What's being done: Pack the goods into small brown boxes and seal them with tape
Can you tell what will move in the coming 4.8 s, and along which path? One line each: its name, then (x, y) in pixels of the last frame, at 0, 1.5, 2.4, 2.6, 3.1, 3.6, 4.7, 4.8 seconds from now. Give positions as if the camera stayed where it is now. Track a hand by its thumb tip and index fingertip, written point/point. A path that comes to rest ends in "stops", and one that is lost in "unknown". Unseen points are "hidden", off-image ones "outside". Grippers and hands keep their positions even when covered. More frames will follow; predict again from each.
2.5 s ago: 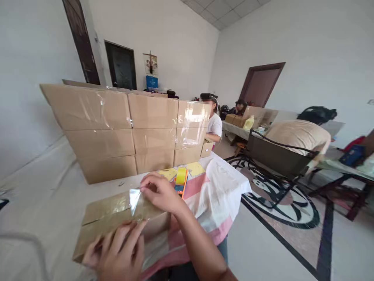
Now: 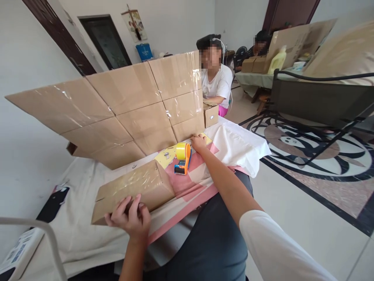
small white label sticker: hidden hidden hidden hidden hidden (184, 142) (168, 179) (168, 179)
right hand: (193, 140)/(190, 142) (192, 140)/(194, 143) (196, 144)/(194, 144) (198, 144)/(196, 145) (198, 143)/(196, 142) (183, 143)/(184, 144) (165, 178)/(175, 178) (164, 178)/(175, 178)

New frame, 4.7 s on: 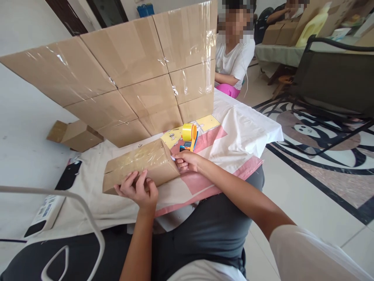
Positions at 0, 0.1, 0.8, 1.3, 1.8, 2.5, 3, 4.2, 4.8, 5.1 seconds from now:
small brown cardboard box: (141, 166) (141, 166) (140, 166) (141, 168) (135, 169) (136, 167) (134, 166) (128, 168) (132, 166) (208, 122)
small white label sticker: (174, 158) (173, 159) (173, 160) (170, 161) (168, 163) (165, 165) (164, 165) (163, 167) (165, 185) (188, 161)
left hand: (148, 180)/(146, 173) (148, 179)/(146, 173) (149, 180)/(146, 173) (149, 182)/(143, 175) (141, 185)/(136, 179) (166, 175)/(151, 165) (168, 168)/(153, 163) (166, 171)/(149, 167) (163, 186)/(144, 193) (220, 156)/(224, 146)
right hand: (171, 158)/(180, 158) (169, 157)/(180, 158) (176, 164)/(169, 158) (175, 168)/(167, 162) (173, 174)/(163, 167) (170, 172)/(161, 168) (170, 166)/(163, 164) (162, 168)/(162, 157) (161, 187)/(167, 170) (232, 152)/(236, 138)

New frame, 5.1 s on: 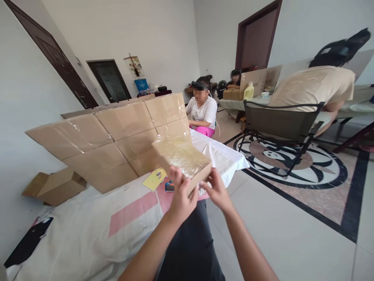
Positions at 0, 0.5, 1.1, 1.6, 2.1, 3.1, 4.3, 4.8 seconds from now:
small brown cardboard box: (182, 161) (214, 149) (206, 138) stops
small brown cardboard box: (58, 187) (58, 187) (58, 187) (58, 187) (53, 183) (18, 185) hidden hidden
white printed snack packet: hidden hidden hidden (82, 165) (82, 165) hidden (85, 165) (15, 180)
small white label sticker: (170, 196) (194, 164) (211, 142) stops
left hand: (193, 187)/(189, 178) (216, 164)/(216, 152) (197, 158)/(199, 151) (64, 191)/(70, 194) (47, 203)/(38, 203) outside (88, 165)/(89, 167) (37, 183)/(47, 186)
right hand: (200, 182)/(203, 171) (221, 162)/(225, 161) (217, 142)/(218, 145) (97, 180)/(101, 184) (63, 190)/(75, 179) (48, 198)/(66, 169) unknown

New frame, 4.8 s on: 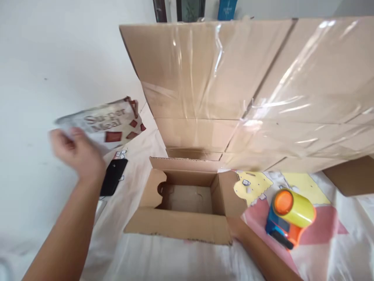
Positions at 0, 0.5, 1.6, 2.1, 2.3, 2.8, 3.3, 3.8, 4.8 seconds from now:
small brown cardboard box: hidden (183, 215) (192, 207) (213, 202) (214, 205) (208, 219) (204, 204) (214, 221) (215, 220)
orange and blue tape dispenser with yellow roll: (289, 217) (289, 217) (289, 217) (289, 217) (289, 217) (289, 217) (292, 222) (309, 243) (331, 274)
white printed snack packet: (105, 125) (191, 213) (193, 201) hidden hidden hidden hidden hidden hidden
left hand: (124, 133)/(132, 141) (174, 206)/(177, 204) unknown

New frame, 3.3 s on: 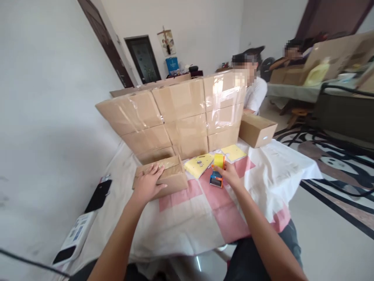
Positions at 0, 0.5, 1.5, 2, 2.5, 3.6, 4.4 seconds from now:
orange and blue tape dispenser with yellow roll: (218, 170) (216, 172) (219, 177) (227, 180) (225, 182) (229, 196) (242, 187)
left hand: (162, 184)/(163, 168) (169, 189)/(167, 169) (217, 196)/(221, 205) (223, 217)/(226, 230) (226, 221)/(231, 231) (229, 225)/(229, 229) (226, 224)/(227, 241)
right hand: (214, 165)/(216, 165) (216, 167)/(214, 164) (229, 176)/(223, 181) (237, 175)/(233, 183) (228, 177)/(223, 174) (234, 173)/(224, 179) (249, 177)/(246, 181)

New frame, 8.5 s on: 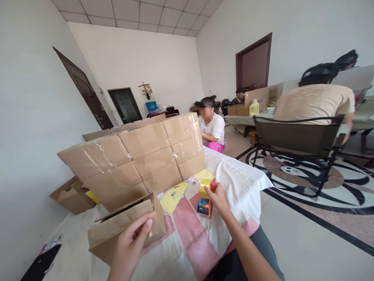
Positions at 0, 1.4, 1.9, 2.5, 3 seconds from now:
orange and blue tape dispenser with yellow roll: (205, 197) (197, 196) stops
left hand: (151, 221)/(152, 216) (127, 233)/(121, 206) (131, 231)/(136, 214) (126, 234)/(137, 222) (130, 232)/(139, 214)
right hand: (206, 186)/(212, 188) (127, 200)/(131, 202) (140, 200)/(145, 195) (173, 197)/(172, 195) (173, 192)/(175, 193)

